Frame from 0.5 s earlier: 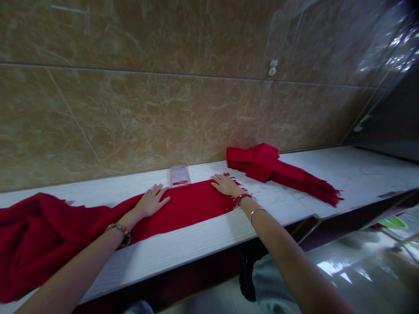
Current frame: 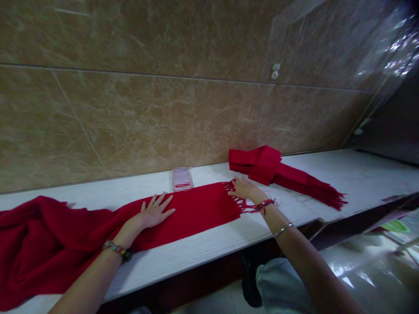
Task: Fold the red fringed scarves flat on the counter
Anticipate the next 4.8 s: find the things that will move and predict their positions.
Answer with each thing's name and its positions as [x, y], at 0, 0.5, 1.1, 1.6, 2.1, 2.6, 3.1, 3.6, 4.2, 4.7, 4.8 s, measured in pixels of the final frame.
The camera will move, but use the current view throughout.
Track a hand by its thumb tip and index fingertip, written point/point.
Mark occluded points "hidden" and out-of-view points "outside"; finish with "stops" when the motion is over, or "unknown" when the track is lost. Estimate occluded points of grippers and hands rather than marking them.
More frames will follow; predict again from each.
red fringed scarf: [117, 225] [126, 223] [139, 218] [138, 219] [140, 218] [139, 217] [140, 215] [143, 215] [142, 216] [140, 218] [139, 219]
left hand: [173, 210]/[172, 197] [183, 215]/[185, 201] [208, 206]/[209, 194] stops
right hand: [228, 192]/[230, 183] [244, 188]/[239, 186] [236, 183]/[237, 179] [242, 185]/[235, 185] [256, 189]/[250, 189] [252, 185]/[246, 187] [256, 188]/[250, 189] [263, 191]/[260, 193] [257, 191]/[252, 193] [252, 191]/[247, 193] [241, 196]/[234, 197]

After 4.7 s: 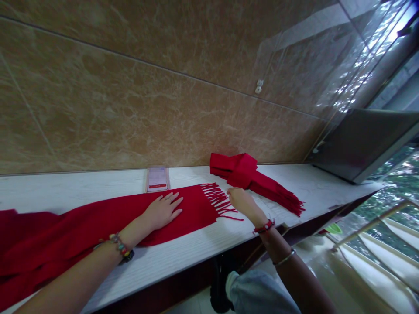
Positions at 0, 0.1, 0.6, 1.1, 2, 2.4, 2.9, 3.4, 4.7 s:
red fringed scarf: [97, 223] [95, 225] [83, 226] [100, 212] [86, 226] [87, 226] [89, 222] [90, 221] [105, 229]
left hand: [181, 210]/[183, 199] [180, 213]/[183, 202] [138, 235]/[159, 227] [114, 229]/[135, 222] [116, 254]/[129, 250] [99, 254]/[128, 251] [100, 255]/[123, 251] [96, 251]/[116, 247] [204, 218]/[208, 208]
right hand: [229, 196]/[224, 197] [218, 201]/[211, 201] [211, 217]/[202, 219] [214, 210]/[208, 211] [219, 225]/[215, 228] [218, 222]/[215, 223] [219, 225]/[215, 227] [217, 228]/[214, 230] [222, 228]/[218, 230]

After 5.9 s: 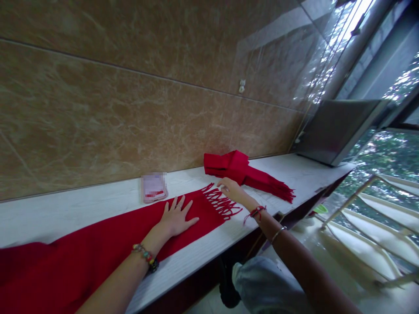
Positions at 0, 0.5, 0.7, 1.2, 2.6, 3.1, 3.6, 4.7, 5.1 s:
red fringed scarf: [108, 244] [112, 242] [114, 242] [116, 239] [97, 248] [83, 258] [69, 263] [67, 247] [80, 260]
right hand: [223, 189]/[217, 189] [237, 194]/[232, 195] [228, 212]/[223, 213] [229, 211]/[223, 211] [201, 200]/[198, 190] [199, 200]/[195, 191] [201, 203]/[199, 193] unknown

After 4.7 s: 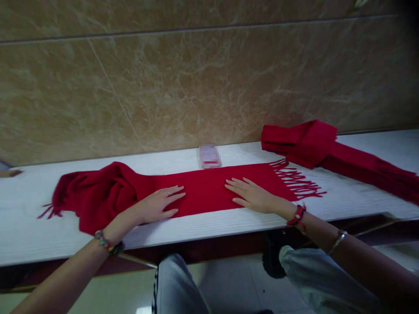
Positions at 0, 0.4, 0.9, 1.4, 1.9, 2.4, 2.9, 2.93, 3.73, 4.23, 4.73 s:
red fringed scarf: [160, 184] [168, 193] [165, 198] [164, 198] [164, 198] [164, 199] [162, 200] [161, 201] [155, 196] [159, 194] [159, 194]
left hand: [176, 209]/[185, 195] [157, 198]/[167, 196] [149, 199]/[159, 196] [139, 212]/[150, 210] [141, 206]/[150, 205] [134, 212]/[142, 211] [141, 220]/[147, 220] [144, 219]/[149, 219] [195, 203]/[195, 187] [204, 192]/[202, 179] [202, 194]/[192, 176]

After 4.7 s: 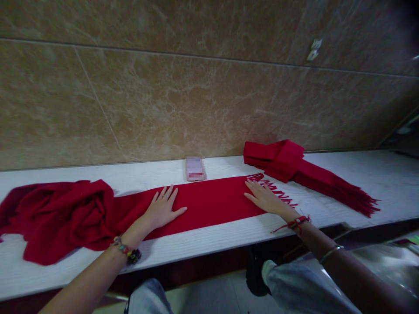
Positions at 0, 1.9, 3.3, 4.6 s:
left hand: [186, 208]/[176, 189] outside [83, 233]/[89, 226] [62, 241]/[79, 237]
right hand: [245, 195]/[245, 184] [220, 209]/[216, 194] stops

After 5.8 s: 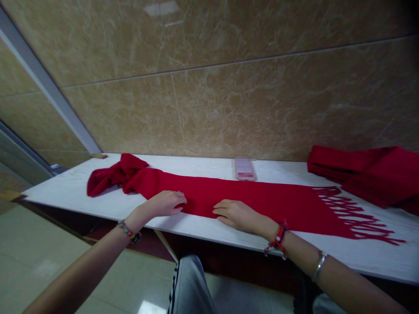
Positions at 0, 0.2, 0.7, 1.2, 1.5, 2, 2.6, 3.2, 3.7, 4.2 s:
left hand: [181, 208]/[184, 206] [178, 207]/[186, 206] [179, 204]/[183, 205] [183, 208]/[183, 210] [203, 206]/[209, 197] [204, 194]/[213, 188] [172, 189]/[177, 182] [162, 202]/[168, 194] [167, 209]/[176, 204] [156, 205]/[161, 203]
right hand: [217, 218]/[212, 216] [218, 219]/[214, 217] [220, 217]/[216, 217] [219, 221]/[215, 220] [220, 223]/[212, 222] [219, 223]/[212, 222] [219, 221]/[211, 222] [220, 215]/[214, 205] [221, 215]/[214, 206] [198, 211]/[195, 209]

